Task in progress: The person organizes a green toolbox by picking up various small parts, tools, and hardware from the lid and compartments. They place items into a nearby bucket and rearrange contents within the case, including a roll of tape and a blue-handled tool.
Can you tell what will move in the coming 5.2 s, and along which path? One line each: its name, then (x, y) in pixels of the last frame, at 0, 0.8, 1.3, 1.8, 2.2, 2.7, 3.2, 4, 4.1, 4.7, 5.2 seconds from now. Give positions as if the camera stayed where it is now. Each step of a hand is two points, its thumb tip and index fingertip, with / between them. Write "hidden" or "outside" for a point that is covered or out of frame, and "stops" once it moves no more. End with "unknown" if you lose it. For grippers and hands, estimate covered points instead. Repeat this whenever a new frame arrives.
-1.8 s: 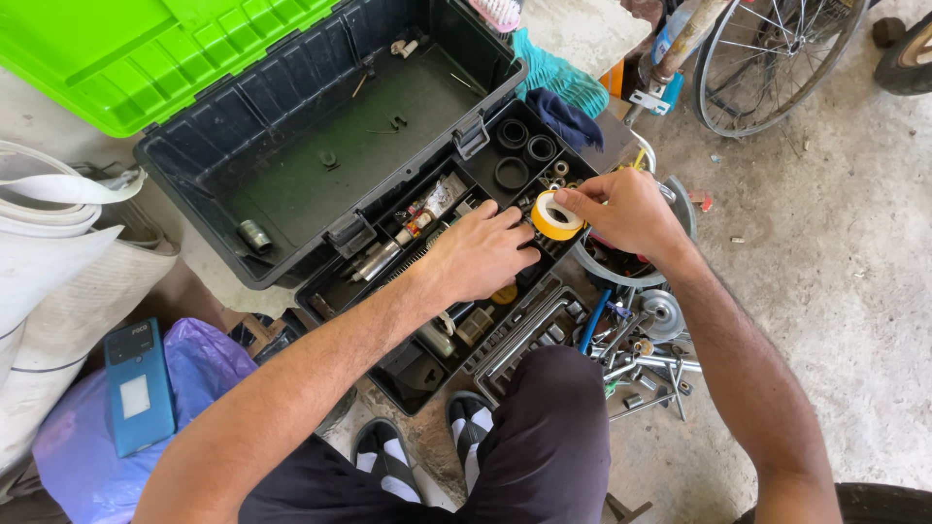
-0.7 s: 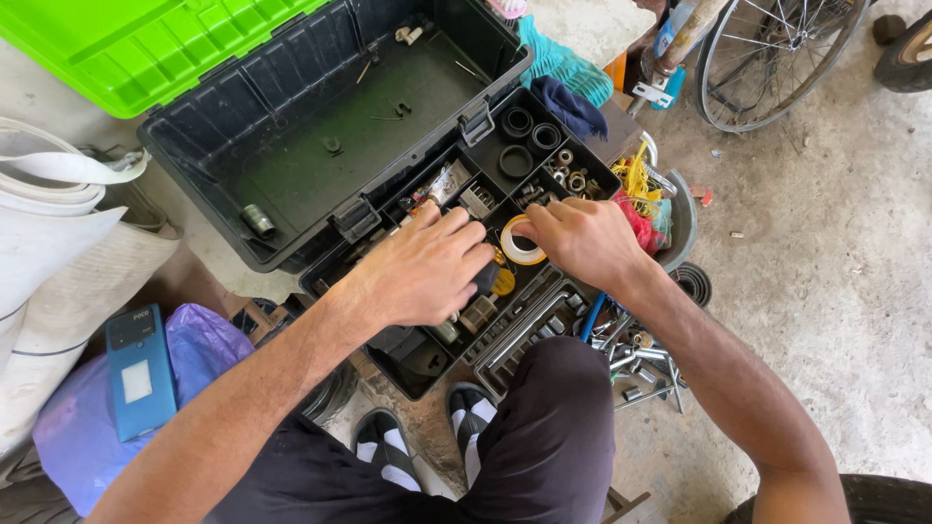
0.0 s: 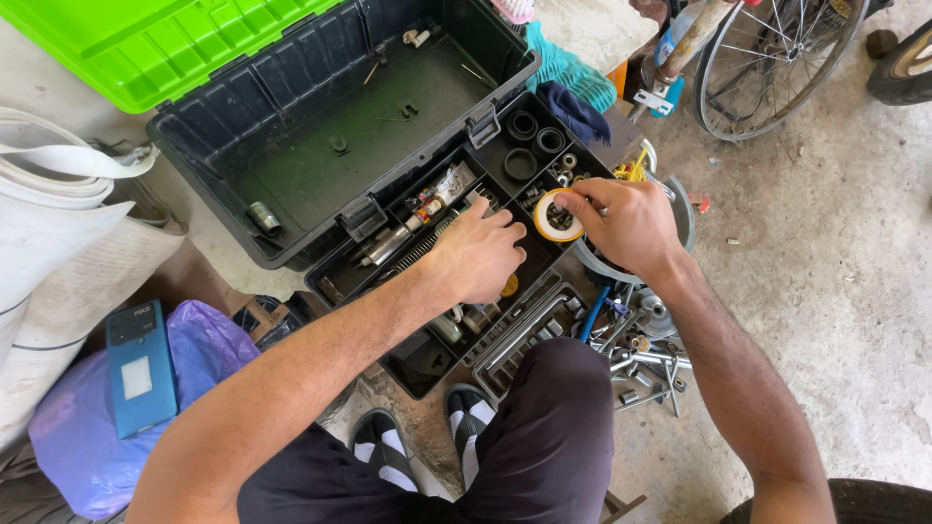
yellow and white tape roll: (559, 215) (518, 242) (515, 249) (492, 246) stops
black relay block with metal terminals: (474, 296) (474, 296) (474, 296) (474, 296) (474, 296) (442, 308) (478, 255) (526, 220) (529, 222) (538, 228) (538, 230)
brass valve with yellow handle: hidden hidden hidden hidden (462, 263) (457, 261) (456, 221) hidden hidden hidden hidden
thin metal ring: hidden hidden hidden (525, 245) hidden hidden hidden (604, 214) (606, 216) (613, 223) (611, 224)
left hand: (491, 278)/(503, 259) (469, 267)/(477, 259) (460, 263)/(464, 264) (468, 262)/(469, 268) (465, 257)/(475, 256) (454, 257)/(466, 246) (449, 214)/(460, 203) (510, 247)/(497, 245) (518, 268)/(501, 262) (518, 292)/(500, 277) (516, 291)/(506, 273)
right hand: (559, 201)/(571, 193) (516, 231)/(523, 218) (519, 241)/(512, 223) (514, 256)/(512, 247) (506, 285)/(500, 274) (480, 313)/(490, 280) (504, 263)/(511, 236) (559, 226)/(562, 202) (560, 228)/(565, 204) (567, 235)/(574, 214) (565, 237)/(573, 216)

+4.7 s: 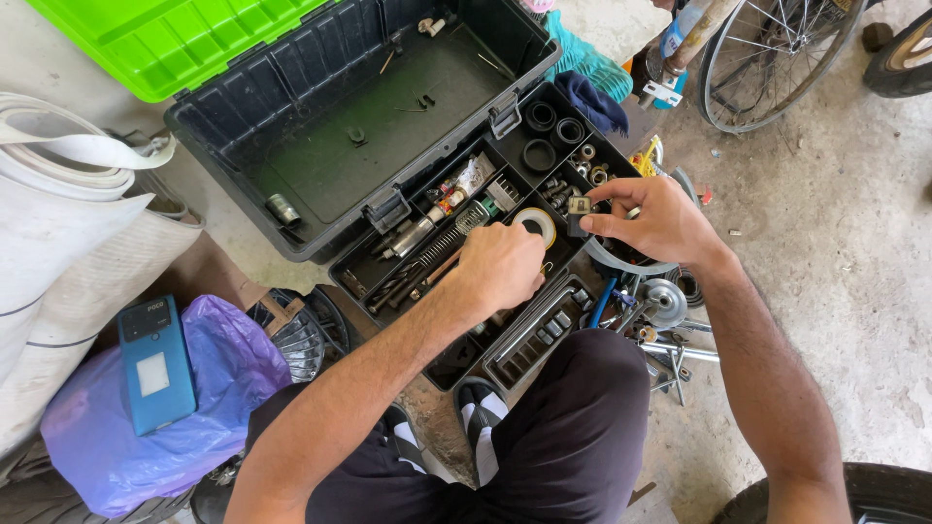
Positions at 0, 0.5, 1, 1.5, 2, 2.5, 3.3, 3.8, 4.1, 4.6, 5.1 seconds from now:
small yellow disc: hidden hidden (542, 269) (538, 243) (472, 210) hidden hidden hidden hidden hidden hidden
black relay block with metal terminals: (578, 215) (577, 217) (578, 219) (576, 218) (542, 232) (537, 238) (533, 235) (531, 234) (526, 241) (530, 240) (531, 234)
brass valve with red handle: (467, 278) (467, 278) (467, 278) (467, 278) (467, 278) (469, 272) (460, 180) (478, 235) (477, 237) (477, 240) (463, 223)
brass valve with yellow handle: hidden hidden hidden hidden hidden hidden (445, 217) hidden hidden hidden (455, 235)
silver threaded coupling: hidden hidden hidden hidden (481, 257) (481, 257) (481, 257) (483, 257) (484, 257) (495, 246) (501, 189)
thin metal ring: (633, 213) (631, 214) (632, 216) (632, 215) (598, 226) (589, 230) (586, 226) (584, 225) (575, 231) (581, 229) (586, 224)
round black plastic part: hidden hidden hidden hidden hidden hidden (453, 237) hidden hidden hidden (452, 260)
left hand: (536, 282)/(518, 268) (534, 281)/(524, 263) (525, 278)/(519, 266) (532, 259)/(530, 247) (522, 227)/(505, 230) (472, 279)/(477, 258) (460, 160)/(475, 190) (491, 262)/(491, 247) (462, 265)/(493, 247) (486, 251)/(476, 243) (475, 184)/(498, 199)
right hand: (588, 225)/(593, 204) (585, 227)/(591, 206) (587, 228)/(592, 205) (588, 229)/(592, 207) (552, 245)/(553, 218) (546, 250)/(546, 221) (550, 232)/(536, 221) (546, 231)/(533, 224) (535, 244)/(527, 226) (541, 252)/(535, 222) (548, 238)/(535, 222)

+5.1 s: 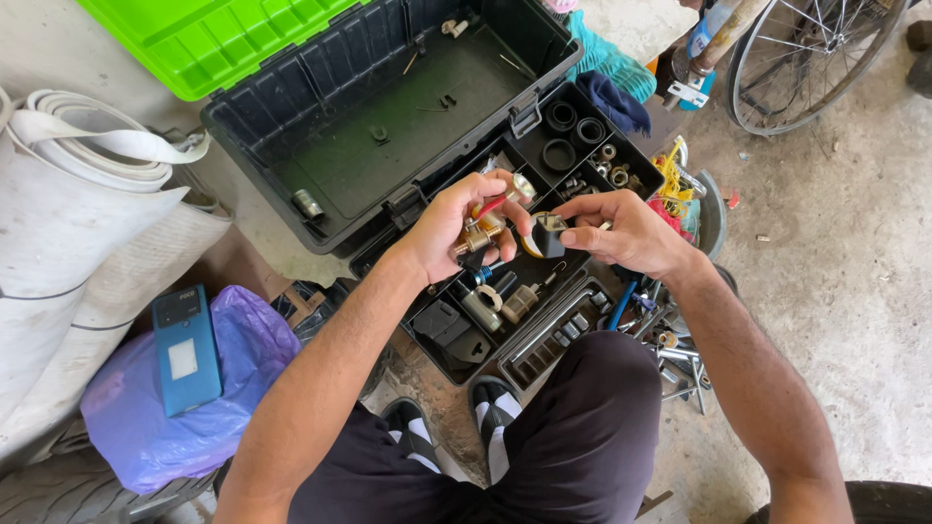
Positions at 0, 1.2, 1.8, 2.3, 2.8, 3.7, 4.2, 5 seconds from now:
black relay block with metal terminals: (549, 234) (533, 236) (508, 251) (486, 265) (480, 274) stops
metal fitting with blue collar: (482, 275) (482, 273) (460, 252) (456, 248) (458, 245) (478, 258) (469, 211) (405, 243)
silver threaded coupling: (520, 189) hidden (432, 235) (431, 231) (433, 230) (445, 242) (422, 199) (327, 180)
thin metal ring: (604, 226) (586, 227) hidden hidden hidden (560, 232) (523, 219) (453, 218)
left hand: (494, 184)/(517, 199) (465, 274)/(481, 265) (453, 262)/(463, 235) (451, 257)/(458, 231) (453, 256)/(458, 231) (470, 272)/(481, 242) (462, 218)/(462, 191) (368, 191)/(374, 171)
right hand: (566, 239)/(553, 222) (542, 238)/(543, 225) (501, 258)/(528, 260) (485, 242)/(520, 264) (483, 265)/(489, 258) (523, 236)/(521, 215) (466, 231)/(467, 190) (407, 240)/(402, 232)

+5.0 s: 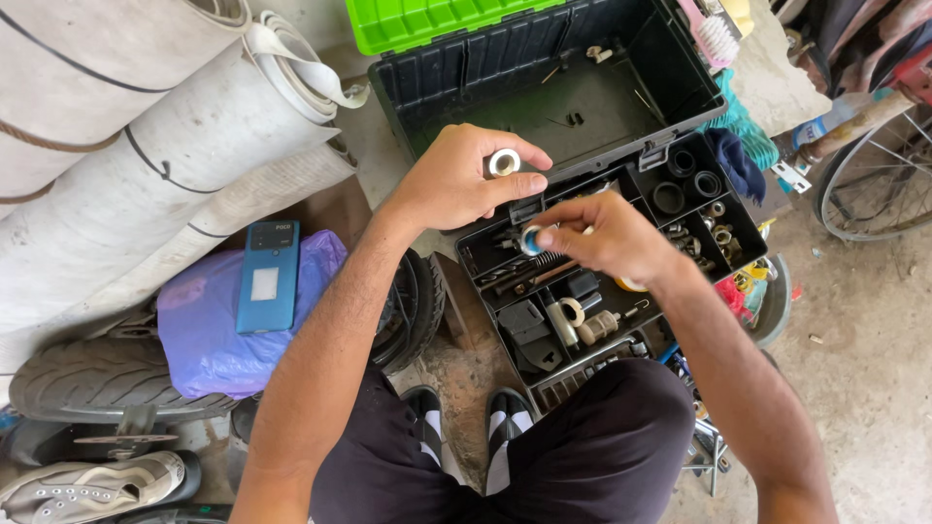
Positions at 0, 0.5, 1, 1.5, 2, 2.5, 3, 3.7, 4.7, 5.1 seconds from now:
brass valve with red handle: hidden hidden hidden (543, 217) (523, 213) (480, 249) (487, 256) (501, 254) stops
metal fitting with blue collar: (533, 240) (509, 244) (487, 248) stops
brass valve with yellow handle: hidden hidden hidden hidden hidden hidden hidden hidden (572, 206) (616, 235)
silver threaded coupling: (504, 163) (517, 166) (519, 173) (526, 169) (532, 165) hidden hidden (517, 148) (577, 164) (627, 197)
thin metal ring: (587, 230) (565, 233) (544, 235) (608, 247) hidden hidden hidden hidden (641, 247) (768, 252)
round black plastic part: hidden hidden hidden hidden (502, 223) (476, 198) (485, 204) (492, 204) (597, 227) (710, 248)
left hand: (541, 183)/(545, 167) (550, 189)/(555, 168) (554, 191)/(554, 184) (565, 153)/(592, 178) (543, 139)/(560, 170) (512, 115)/(529, 146) (526, 121)/(541, 147) (526, 117)/(550, 150) (569, 139)/(604, 156) (631, 206)/(641, 202)
right hand: (539, 238)/(529, 230) (476, 250)/(507, 236) (509, 235)/(521, 240) (559, 232)/(563, 192) (526, 230)/(546, 187) (478, 267)/(499, 240) (499, 261)/(498, 251) (525, 239)/(527, 233) (595, 247)/(600, 241) (723, 239)/(727, 258)

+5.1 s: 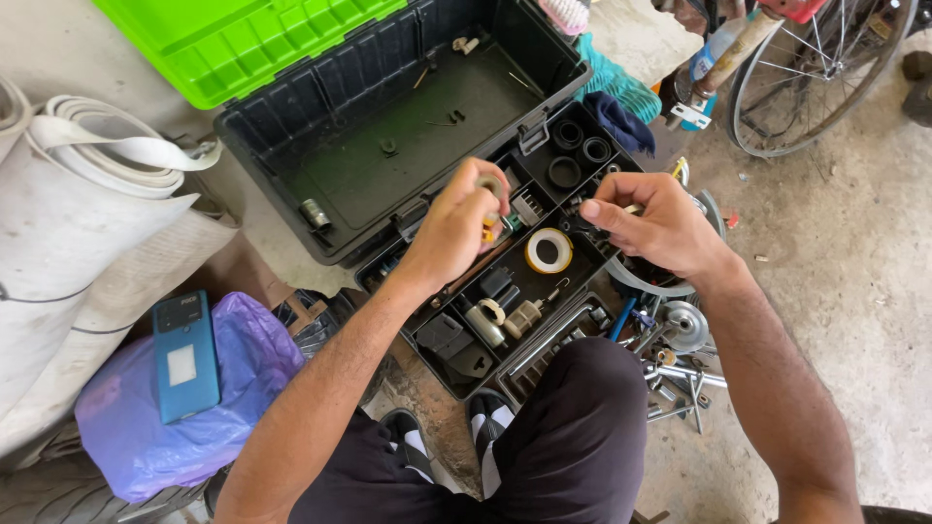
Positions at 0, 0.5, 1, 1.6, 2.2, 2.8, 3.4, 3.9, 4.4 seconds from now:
silver threaded coupling: (489, 189) (589, 238) hidden hidden hidden hidden hidden hidden hidden
thin metal ring: (632, 210) hidden hidden hidden hidden hidden hidden (626, 240) hidden
round black plastic part: (581, 218) (630, 252) (640, 256) (638, 261) (637, 264) (635, 262) (604, 237) (571, 235) hidden
left hand: (493, 197)/(506, 190) (598, 247)/(598, 229) (608, 221)/(603, 214) (562, 253)/(557, 245) (562, 238)/(559, 238) (560, 232)/(558, 227) (587, 253)/(579, 234) (527, 206)/(524, 200) (497, 192)/(495, 189)
right hand: (588, 207)/(601, 223) (640, 226)/(646, 251) (651, 230)/(660, 255) (652, 235)/(660, 260) (648, 236)/(658, 262) (640, 237)/(650, 262) (622, 227)/(624, 251) (587, 244)/(580, 234) (563, 224)/(538, 200)

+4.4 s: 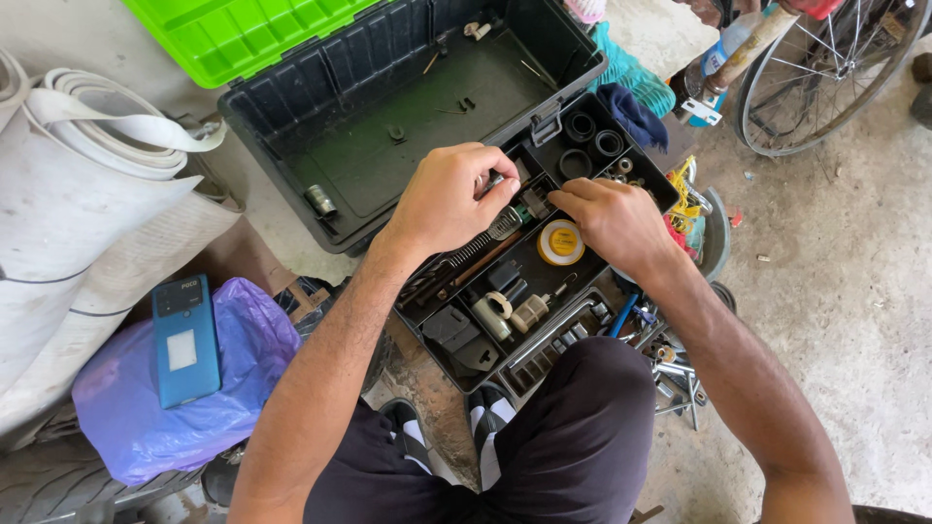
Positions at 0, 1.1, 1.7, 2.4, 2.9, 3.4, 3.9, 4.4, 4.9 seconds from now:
brass valve with yellow handle: hidden hidden hidden (588, 256) (572, 208) (570, 209) (568, 223) stops
thin metal ring: hidden hidden (609, 194) (598, 232) (677, 188) (618, 229) (613, 225) stops
small metal screw: hidden hidden hidden hidden hidden hidden hidden (626, 218) (598, 251)
left hand: (514, 184)/(512, 181) (510, 191)/(509, 187) (511, 190)/(509, 187) (596, 272)/(593, 249) (575, 212)/(564, 206) (572, 211)/(562, 205) stops
right hand: (577, 219)/(553, 193) (561, 201)/(556, 191) (573, 188)/(572, 174) (643, 187)/(585, 200) (676, 189)/(660, 160) (618, 229)/(600, 228) (610, 221)/(619, 210) (636, 219)/(625, 196) (605, 266)/(593, 232)

